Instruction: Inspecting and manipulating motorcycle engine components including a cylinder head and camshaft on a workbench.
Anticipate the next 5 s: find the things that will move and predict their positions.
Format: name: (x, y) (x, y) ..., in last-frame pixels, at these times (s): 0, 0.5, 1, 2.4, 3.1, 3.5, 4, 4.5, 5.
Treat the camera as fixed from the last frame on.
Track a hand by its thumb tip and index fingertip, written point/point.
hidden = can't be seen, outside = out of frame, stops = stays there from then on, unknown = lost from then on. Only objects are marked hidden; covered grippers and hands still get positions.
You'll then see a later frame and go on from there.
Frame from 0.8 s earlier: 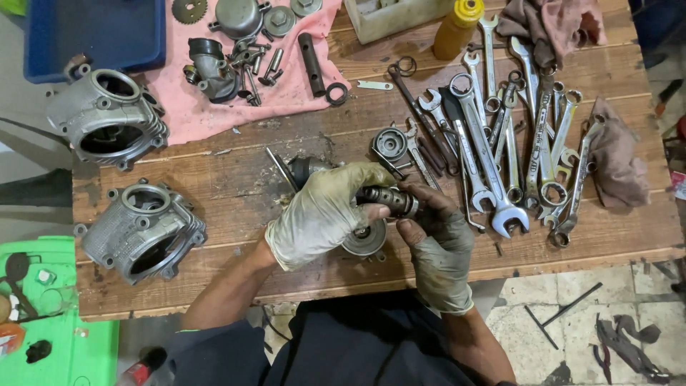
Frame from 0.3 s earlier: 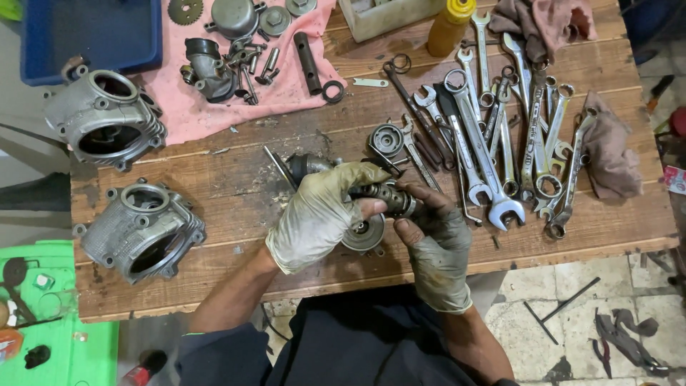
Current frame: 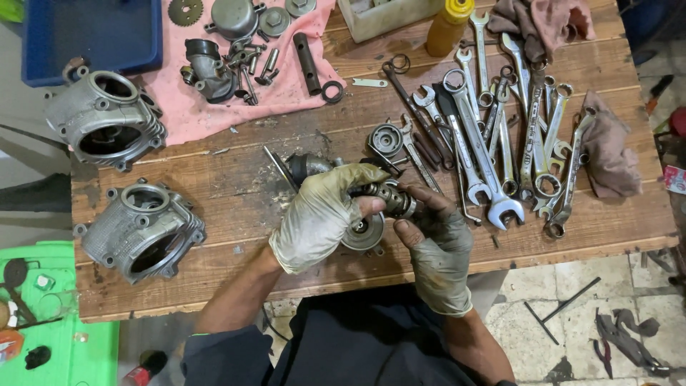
steel camshaft with bearing: (387, 198) (388, 199) (389, 199) (393, 199) (389, 212) (388, 206) (387, 157) (371, 138) (369, 139)
steel camshaft with bearing: (189, 74) (189, 74) (189, 74) (189, 74) (189, 74) (189, 74) (189, 74) (203, 69) (214, 66)
left hand: (389, 203)/(384, 173) (388, 194)/(381, 175) (377, 183)/(386, 177) (392, 199)/(385, 177) (384, 194)/(345, 210) (365, 172)/(353, 188) (363, 82)/(367, 89) (204, 43)/(214, 36) (216, 56)/(222, 16)
right hand: (397, 219)/(414, 190) (398, 221)/(413, 193) (390, 219)/(411, 193) (394, 215)/(414, 194) (390, 226)/(403, 198) (382, 213)/(388, 187) (390, 162)/(393, 147) (373, 150)/(378, 141) (370, 153)/(376, 141)

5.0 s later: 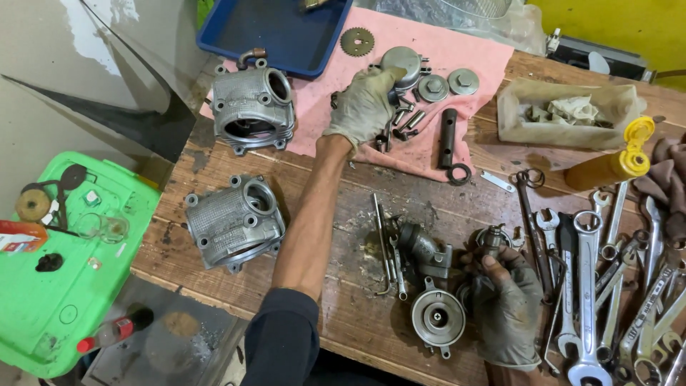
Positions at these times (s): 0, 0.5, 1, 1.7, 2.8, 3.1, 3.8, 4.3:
steel camshaft with bearing: (352, 96) (354, 93) (356, 96) (466, 86) (515, 94) (506, 107) (485, 126) (475, 139)
left hand: (377, 101)/(404, 73) (315, 118)/(335, 144) (308, 120)/(310, 101) (462, 97)/(480, 92) (496, 116)/(537, 81) (496, 103)/(553, 91) (471, 115)/(572, 121) (455, 121)/(561, 123)

